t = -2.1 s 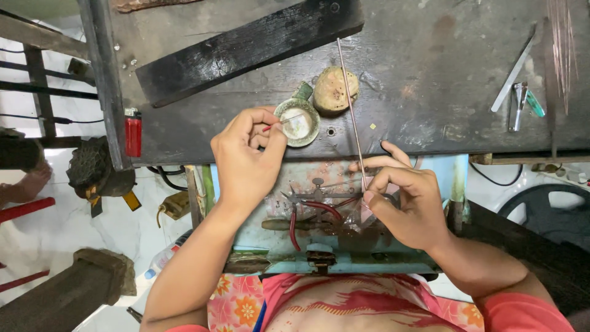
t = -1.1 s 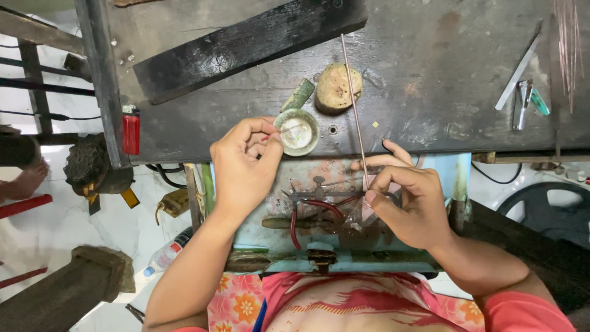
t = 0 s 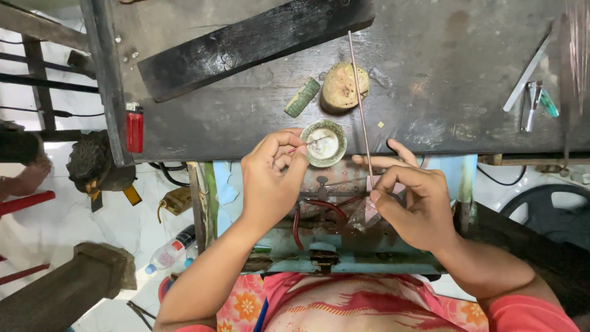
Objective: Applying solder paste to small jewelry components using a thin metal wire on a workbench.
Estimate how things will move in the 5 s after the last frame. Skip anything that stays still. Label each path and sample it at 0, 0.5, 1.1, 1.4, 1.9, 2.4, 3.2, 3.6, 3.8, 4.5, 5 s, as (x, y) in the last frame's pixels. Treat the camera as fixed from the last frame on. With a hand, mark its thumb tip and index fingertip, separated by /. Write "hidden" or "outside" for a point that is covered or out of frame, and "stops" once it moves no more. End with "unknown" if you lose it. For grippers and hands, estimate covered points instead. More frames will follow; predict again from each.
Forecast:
small round dish of white solder paste: (324, 143) (338, 135) stops
thin wire pick with red handle: (313, 141) (307, 130) (318, 128) (322, 130) (327, 135) (327, 129) (329, 134) stops
long thin copper-colored metal rod: (360, 109) (360, 104) (361, 103) (360, 102) (360, 106) (361, 121) stops
left hand: (302, 150)/(303, 148) (308, 132)/(309, 134) (311, 132)/(311, 134) (313, 134)/(316, 133) (316, 140)/(319, 140) (317, 129)/(317, 131) (320, 133)/(321, 137) stops
right hand: (375, 186)/(387, 205) (379, 182)/(390, 199) (374, 182)/(386, 199) (372, 181)/(385, 202) (375, 185)/(386, 203) (365, 200)/(378, 214) stops

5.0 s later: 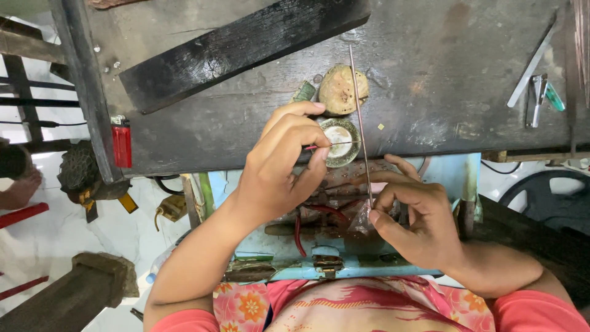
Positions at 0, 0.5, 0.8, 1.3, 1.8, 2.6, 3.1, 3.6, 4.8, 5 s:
small round dish of white solder paste: (338, 142) (338, 142) (338, 142) (338, 142) (338, 142) (338, 142) (320, 147) (305, 132) (326, 154) (330, 156)
thin wire pick with red handle: (331, 144) (331, 144) (331, 144) (331, 144) (327, 146) (305, 146) (302, 150) (288, 137) (308, 157) (311, 159)
left hand: (320, 144)/(320, 149) (320, 144)/(320, 149) (320, 144)/(320, 149) (319, 143)/(321, 150) (320, 148)/(320, 148) (306, 149)/(308, 150) (298, 155)/(300, 153) (283, 142)/(286, 139) (303, 160)/(304, 159) (306, 163)/(308, 162)
right hand: (372, 209)/(386, 222) (370, 208)/(384, 222) (371, 209)/(385, 222) (369, 208)/(384, 221) (369, 207)/(383, 221) (385, 210)/(400, 225) (386, 212)/(400, 226) (385, 211)/(398, 227) stops

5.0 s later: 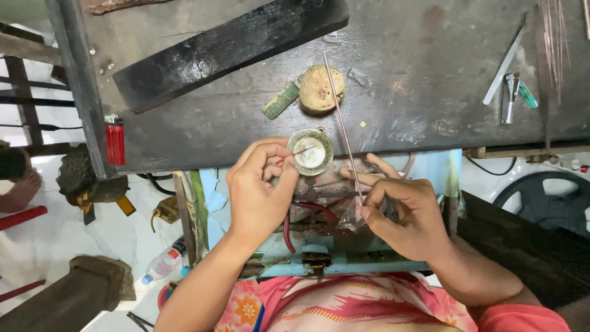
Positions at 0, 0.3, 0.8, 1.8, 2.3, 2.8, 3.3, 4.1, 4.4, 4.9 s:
thin wire pick with red handle: (294, 155) (297, 152) (297, 138) (301, 138) (304, 139) (300, 138) (307, 143) stops
long thin copper-colored metal rod: (343, 128) (343, 127) (339, 114) (339, 114) (338, 113) (342, 125) (345, 134) stops
left hand: (289, 159)/(291, 158) (293, 156)/(293, 153) (289, 143)/(291, 143) (293, 145)/(294, 142) (294, 144)/(296, 148) (293, 139)/(293, 139) (295, 144)/(299, 145) stops
right hand: (360, 202)/(377, 217) (359, 201)/(374, 215) (353, 191)/(367, 207) (351, 192)/(370, 207) (352, 191)/(368, 205) (355, 199)/(371, 213) (354, 207)/(371, 222) stops

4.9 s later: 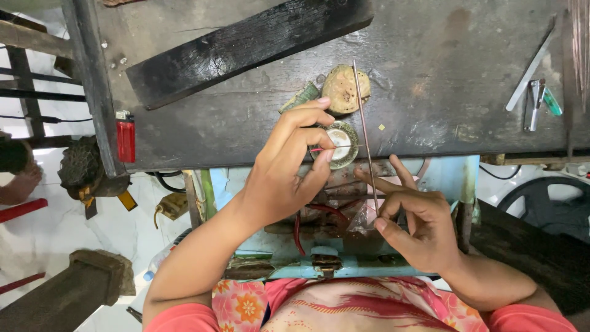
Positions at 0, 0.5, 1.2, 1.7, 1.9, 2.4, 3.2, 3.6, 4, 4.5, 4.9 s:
small round dish of white solder paste: (338, 145) (338, 145) (338, 145) (338, 145) (338, 145) (338, 145) (338, 145) (321, 153) (301, 139) (299, 122) (299, 125)
thin wire pick with red handle: (334, 148) (334, 149) (334, 146) (334, 145) (334, 144) (328, 143) (306, 148) (306, 152) (284, 140) (284, 125) (286, 127)
left hand: (323, 150)/(328, 148) (324, 151)/(328, 149) (322, 148)/(329, 147) (321, 148)/(328, 147) (320, 147)/(327, 146) (316, 146)/(322, 145) (311, 154)/(316, 151) (301, 155)/(306, 154) (279, 143)/(284, 140) (281, 127)/(285, 124) (281, 130)/(286, 129)

